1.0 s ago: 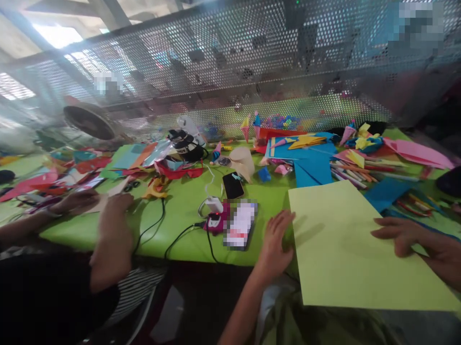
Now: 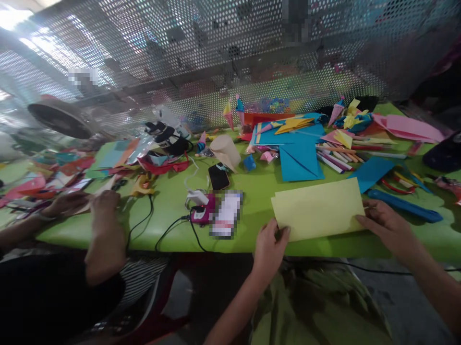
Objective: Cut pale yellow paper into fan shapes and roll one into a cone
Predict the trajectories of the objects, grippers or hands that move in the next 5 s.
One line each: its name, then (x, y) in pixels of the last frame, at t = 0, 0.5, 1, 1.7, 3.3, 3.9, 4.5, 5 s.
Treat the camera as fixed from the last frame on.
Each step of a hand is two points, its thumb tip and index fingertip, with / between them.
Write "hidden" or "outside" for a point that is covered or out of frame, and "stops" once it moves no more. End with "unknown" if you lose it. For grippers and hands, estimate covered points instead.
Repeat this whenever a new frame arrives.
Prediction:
left hand: (287, 227)/(288, 225) (283, 223)/(284, 206) (283, 222)/(287, 209) (283, 220)/(288, 208) (285, 220)/(289, 208) (286, 220)/(288, 208) (279, 223)/(297, 210) (294, 226)/(297, 210)
right hand: (357, 215)/(358, 209) (355, 224)/(349, 219) (356, 224)/(350, 217) (353, 221)/(345, 213) unknown

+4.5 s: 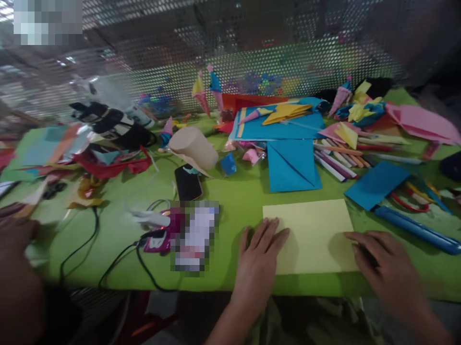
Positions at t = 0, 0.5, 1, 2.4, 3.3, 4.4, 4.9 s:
pale yellow paper sheet: (311, 236) (312, 235) (312, 237) (314, 248) (304, 252) stops
left hand: (264, 250)/(287, 232) (283, 254)/(288, 233) (293, 260)/(292, 233) (304, 277)/(309, 242) (266, 306)/(274, 277) (268, 270)/(275, 254) (267, 269)/(275, 252)
right hand: (356, 249)/(346, 235) (356, 247)/(338, 224) (355, 246)/(337, 224) (365, 295)/(357, 274) (363, 294)/(359, 273) (350, 291)/(339, 277) (348, 292)/(338, 277)

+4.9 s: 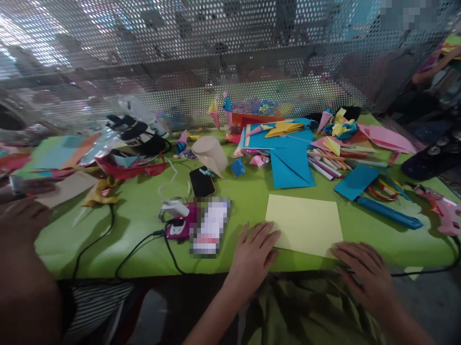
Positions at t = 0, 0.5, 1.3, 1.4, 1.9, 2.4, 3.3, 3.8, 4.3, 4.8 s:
left hand: (275, 248)/(280, 235) (276, 249)/(279, 233) (278, 214)/(276, 196) (278, 215)/(276, 196) (277, 213)/(273, 204) (275, 207)/(273, 207) (281, 239)/(284, 219) (280, 226)/(278, 200) (277, 220)/(277, 197) (277, 223)/(279, 222)
right hand: (342, 266)/(333, 252) (345, 262)/(338, 248) (346, 256)/(340, 242) (346, 256)/(339, 242) (346, 256)/(340, 242) (347, 257)/(340, 240) (347, 252)/(339, 237) (345, 248)/(339, 232) (341, 246)/(337, 227) (339, 234)/(346, 206)

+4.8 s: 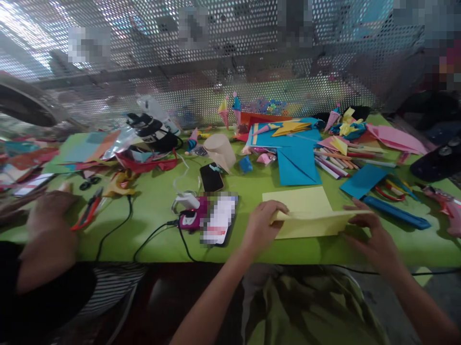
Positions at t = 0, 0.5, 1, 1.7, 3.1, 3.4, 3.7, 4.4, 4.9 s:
pale yellow paper sheet: (306, 215) (336, 259) (318, 240) (309, 224) (314, 220) stops
white marker with purple end: hidden hidden hidden hidden (327, 169) (327, 169) (325, 169) (326, 194) (352, 222)
left hand: (283, 217)/(285, 215) (308, 285)/(321, 257) (318, 256)/(316, 229) (313, 240)/(309, 212) (321, 239)/(320, 214) (323, 234)/(321, 209) (318, 216)/(317, 195) (312, 202)/(311, 196) (329, 235)/(320, 233)
right hand: (344, 230)/(352, 203) (351, 235)/(352, 232) (374, 189)/(366, 178) (313, 207)/(305, 192) (338, 175)/(335, 171) (334, 175)/(332, 171) (337, 174)/(336, 176) (340, 192)/(338, 189) (341, 217)/(333, 226)

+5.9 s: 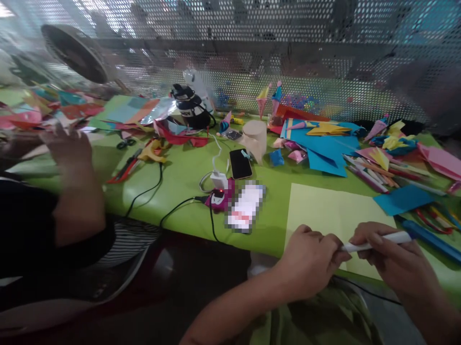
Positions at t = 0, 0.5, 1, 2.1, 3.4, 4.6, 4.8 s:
white marker with purple end: (376, 241) (366, 236) (409, 204) (329, 189) (326, 189) (320, 191) (319, 192)
left hand: (347, 256)/(333, 254) (341, 252)/(329, 254) (310, 238)/(306, 249) (293, 210)/(295, 211) (291, 209)/(294, 210) (291, 207)/(293, 208) (290, 206)/(292, 205)
right hand: (366, 232)/(357, 243) (355, 228)/(348, 239) (412, 191)/(396, 193) (318, 184)/(321, 186) (317, 185)/(318, 187) (312, 189)/(312, 190) (311, 190)/(311, 191)

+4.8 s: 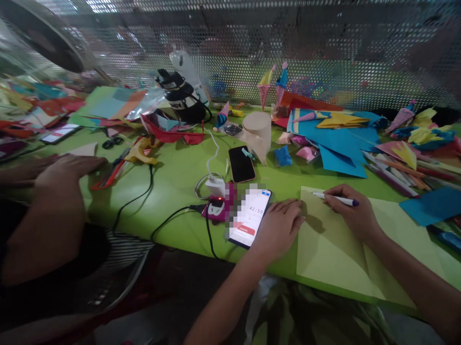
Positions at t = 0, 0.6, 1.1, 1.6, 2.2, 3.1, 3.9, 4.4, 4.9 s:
white marker with purple end: (336, 198) (331, 202) (330, 202) (327, 205) (326, 210) (328, 221) (329, 232) (329, 238) (329, 246)
left hand: (303, 217)/(305, 215) (301, 208)/(302, 211) (309, 186)/(304, 191) stops
right hand: (326, 196)/(326, 196) (321, 199)/(321, 200) (321, 201)/(318, 200) (317, 206)/(315, 204) (316, 210)/(315, 208) (317, 222)/(316, 220) (317, 236)/(318, 233) (316, 242)/(318, 241) (315, 250)/(317, 250)

